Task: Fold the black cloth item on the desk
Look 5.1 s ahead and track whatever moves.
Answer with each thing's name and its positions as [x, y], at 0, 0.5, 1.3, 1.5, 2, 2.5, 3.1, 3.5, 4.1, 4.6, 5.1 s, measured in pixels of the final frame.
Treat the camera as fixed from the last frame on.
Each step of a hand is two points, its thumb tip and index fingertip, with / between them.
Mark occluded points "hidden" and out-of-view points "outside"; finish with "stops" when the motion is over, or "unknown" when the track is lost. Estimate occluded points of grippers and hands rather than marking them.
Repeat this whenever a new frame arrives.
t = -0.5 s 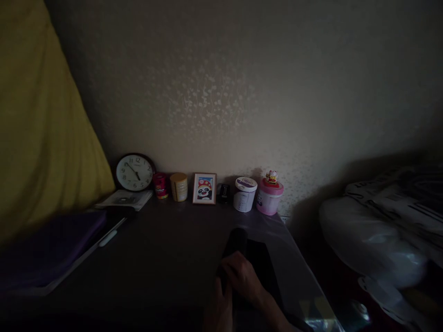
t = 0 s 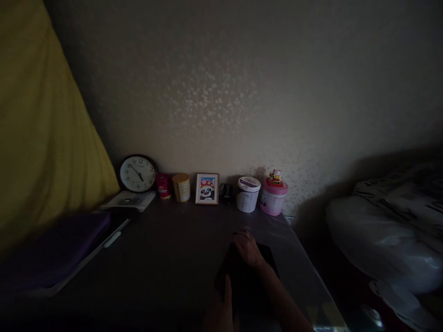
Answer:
right hand: [236, 240]/[230, 243] [244, 243]/[239, 238] [270, 260]/[267, 260] [263, 253]/[259, 252] [235, 245]/[235, 241] [231, 250]/[228, 258] [231, 275]/[224, 274] [237, 237]/[232, 235] [244, 236]/[240, 231] [270, 259]/[266, 261] [255, 249]/[253, 247]

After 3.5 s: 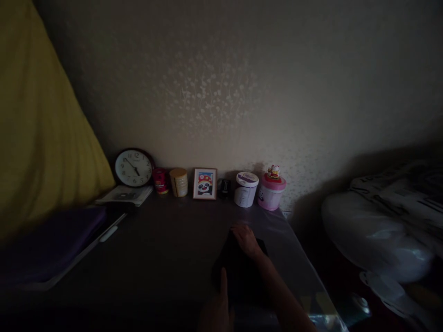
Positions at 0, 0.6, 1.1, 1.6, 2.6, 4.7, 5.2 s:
black folding umbrella: [239, 268] [238, 266] [240, 267] [238, 268] [236, 267] [258, 270] [241, 266]
left hand: [229, 308]/[223, 270] [227, 306]/[221, 271] [229, 302]/[221, 274] [228, 305]/[220, 274] [229, 305]/[219, 264] [236, 287]/[239, 300] [233, 286]/[232, 296]
right hand: [235, 231]/[230, 229] [242, 230]/[238, 226] [267, 252]/[263, 254] [253, 243]/[251, 241] [228, 244]/[225, 247] unknown

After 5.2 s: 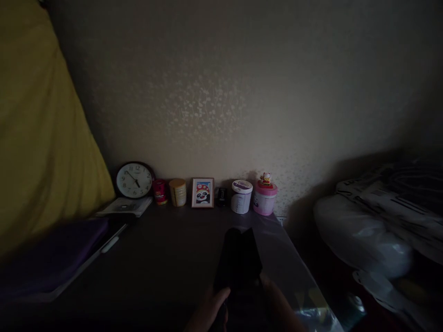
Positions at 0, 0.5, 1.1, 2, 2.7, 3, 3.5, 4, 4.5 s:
left hand: [231, 283]/[231, 295] [231, 299]/[222, 275] [235, 295]/[227, 275] [231, 291]/[229, 285] [235, 307]/[222, 276] [230, 310]/[221, 275] [227, 311]/[220, 275] [226, 309]/[220, 274] [228, 305]/[220, 273]

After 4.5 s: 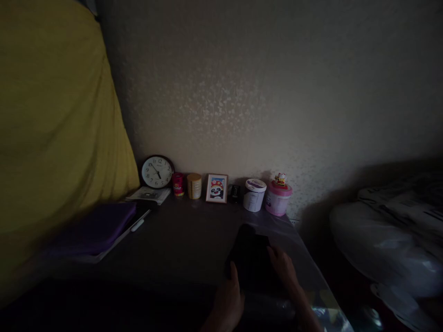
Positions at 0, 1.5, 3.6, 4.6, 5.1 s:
left hand: [240, 291]/[232, 262] [243, 286]/[237, 274] [242, 291]/[232, 264] [238, 294]/[230, 261] [234, 294]/[229, 262]
right hand: [269, 249]/[269, 248] [239, 238]/[237, 241] [243, 232]/[240, 228] [266, 253]/[264, 250] [246, 240]/[245, 236]

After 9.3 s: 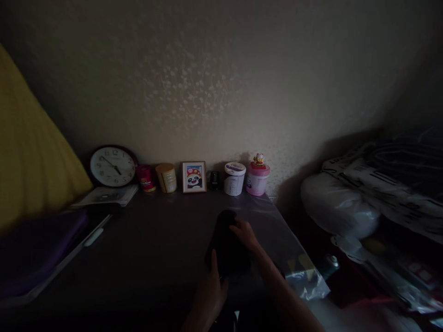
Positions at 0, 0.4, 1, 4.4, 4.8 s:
black folding umbrella: [228, 246] [227, 247] [226, 249] [232, 251] [237, 252]
left hand: [224, 277]/[212, 251] [223, 277]/[211, 252] [221, 277]/[212, 255] [245, 294]/[239, 281] [239, 295]/[230, 271]
right hand: [231, 227]/[231, 221] [228, 226]/[223, 225] [224, 232]/[220, 229] [236, 229]/[239, 223] [240, 228]/[247, 222]

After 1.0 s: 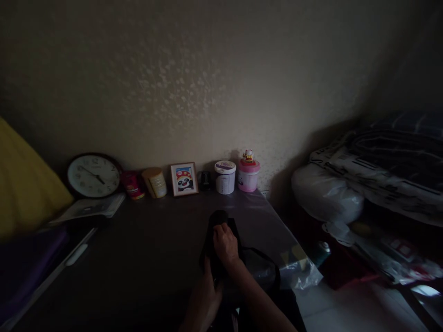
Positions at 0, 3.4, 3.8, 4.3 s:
black folding umbrella: [220, 249] [226, 250] [231, 251] [233, 252]
left hand: [217, 278]/[207, 257] [241, 292]/[236, 280] [235, 294]/[226, 271] [244, 294]/[244, 288]
right hand: [218, 232]/[214, 230] [228, 229]/[232, 221] [232, 227]/[239, 219] [235, 230]/[235, 224]

